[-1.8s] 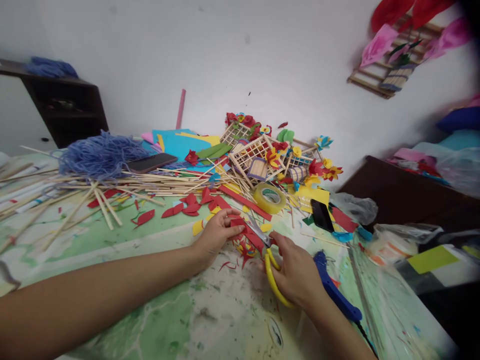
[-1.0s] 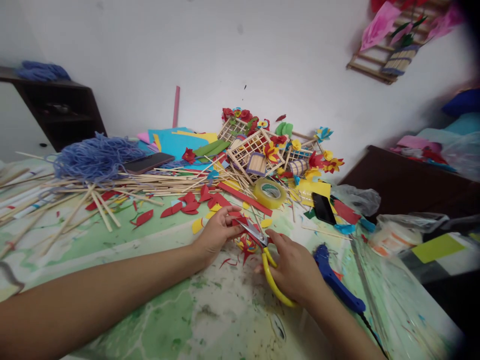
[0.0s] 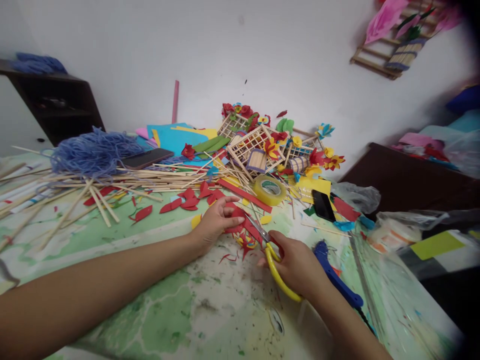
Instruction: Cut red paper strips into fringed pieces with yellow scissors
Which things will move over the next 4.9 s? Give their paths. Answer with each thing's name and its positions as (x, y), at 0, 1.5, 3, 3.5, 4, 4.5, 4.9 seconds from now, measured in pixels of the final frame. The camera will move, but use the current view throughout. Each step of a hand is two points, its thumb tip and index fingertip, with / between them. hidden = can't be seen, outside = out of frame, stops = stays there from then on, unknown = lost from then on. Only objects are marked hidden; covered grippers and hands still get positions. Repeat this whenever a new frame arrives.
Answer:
right hand: (264, 256)/(266, 240) (260, 256)/(263, 243) (268, 254)/(268, 230) stops

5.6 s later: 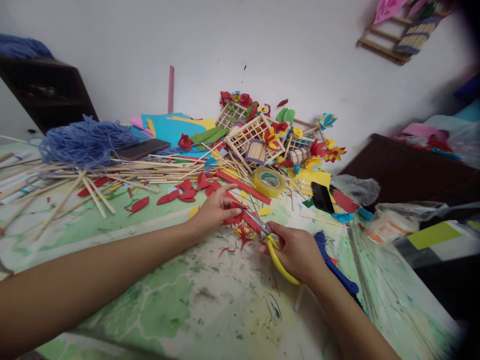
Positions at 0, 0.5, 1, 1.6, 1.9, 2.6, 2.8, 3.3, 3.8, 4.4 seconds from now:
left hand: (244, 210)/(238, 186) (243, 208)/(236, 191) (245, 214)/(238, 193) (247, 218)/(241, 196) (247, 217)/(242, 195) (244, 213)/(237, 190) (245, 214)/(240, 190) (245, 216)/(242, 191) stops
right hand: (267, 243)/(266, 224) (266, 240)/(268, 226) (260, 246)/(264, 224) (257, 248)/(262, 225) (262, 246)/(263, 229) (265, 240)/(268, 231) (265, 242)/(266, 228) (263, 244)/(264, 226) (262, 244)/(263, 224) (262, 240)/(265, 229)

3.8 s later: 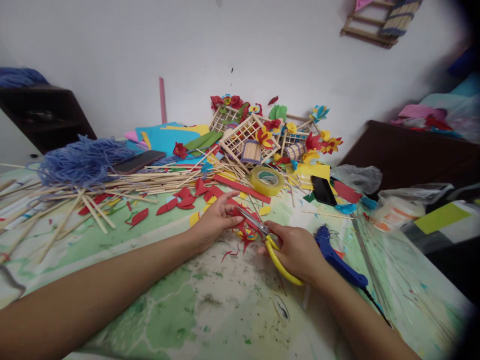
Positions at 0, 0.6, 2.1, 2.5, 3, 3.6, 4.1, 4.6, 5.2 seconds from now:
left hand: (245, 219)/(240, 192) (245, 218)/(240, 194) (244, 216)/(238, 195) (246, 219)/(240, 196) (245, 218)/(240, 196) (244, 215)/(238, 192) (242, 213)/(237, 191) (244, 217)/(240, 194) (239, 208)/(235, 190)
right hand: (264, 244)/(264, 224) (264, 241)/(266, 228) (267, 245)/(267, 220) (265, 247)/(263, 221) (265, 245)/(263, 224) (266, 244)/(264, 227) (266, 243)/(265, 230) (265, 245)/(266, 228) (270, 236)/(274, 228)

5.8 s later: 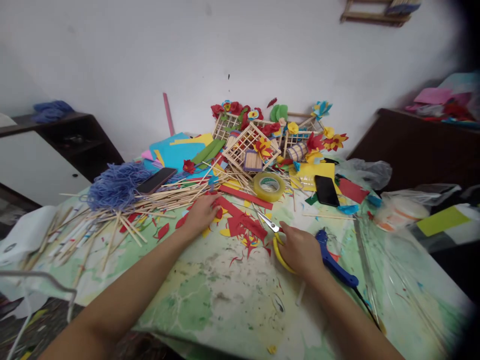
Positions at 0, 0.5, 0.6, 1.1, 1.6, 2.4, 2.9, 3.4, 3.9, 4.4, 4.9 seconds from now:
red paper piece: (218, 212) (228, 223) (228, 225) (243, 228) (241, 240) (246, 234) (246, 234) (245, 234) (246, 234) (246, 229) (247, 230)
left hand: (221, 208)/(223, 200) (232, 224)/(231, 221) (231, 224)/(231, 222) (237, 228)/(241, 228) (239, 224)/(244, 225) (243, 227)/(244, 233) (246, 233)/(247, 231) (245, 234)/(247, 230) (247, 239)/(249, 229) (245, 238)/(247, 221) (246, 240)/(250, 221)
right hand: (278, 239)/(281, 223) (283, 242)/(282, 221) (283, 241)/(282, 222) (248, 228)/(246, 220) (234, 252)/(234, 236) (246, 232)/(246, 242) (248, 231)/(250, 235) (246, 232)/(250, 238) (248, 232)/(252, 240) (246, 234)/(249, 250) (252, 230)/(252, 249)

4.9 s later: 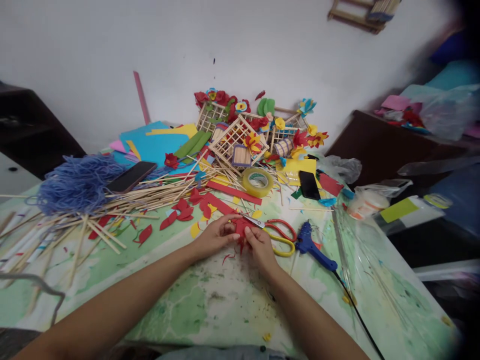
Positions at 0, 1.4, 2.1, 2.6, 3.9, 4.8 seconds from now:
scissors with yellow and red handles: (275, 235) (267, 229) (280, 225) (260, 244) (257, 252) (274, 228)
red paper piece: (240, 227) (232, 221) (224, 216) (221, 208) (226, 227) (232, 228)
left hand: (239, 237)/(242, 218) (233, 220)/(229, 224) (224, 210)/(225, 208) (221, 209)/(220, 199) (229, 227)/(227, 230) (230, 228)/(238, 230)
right hand: (245, 227)/(245, 245) (261, 227)/(261, 219) (280, 230)/(285, 217) (258, 248)/(248, 240) (267, 246)/(246, 260) (255, 228)/(256, 225)

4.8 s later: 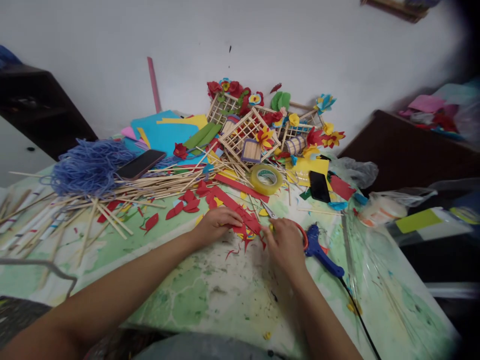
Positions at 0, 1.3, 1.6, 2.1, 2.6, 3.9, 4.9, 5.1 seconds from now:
red paper piece: (239, 225) (247, 224) (247, 226) (244, 234) (244, 229) (250, 231) stops
left hand: (236, 224)/(245, 227) (240, 226)/(244, 216) (241, 225)/(245, 217) (246, 228)/(249, 230) (244, 225)/(245, 222) (248, 233)/(249, 227) stops
right hand: (263, 227)/(264, 224) (258, 226)/(256, 225) (255, 228)/(253, 226) (254, 236)/(246, 236) (248, 239)/(243, 234) (251, 230)/(252, 231) (250, 230)/(252, 240) (257, 226)/(260, 239)

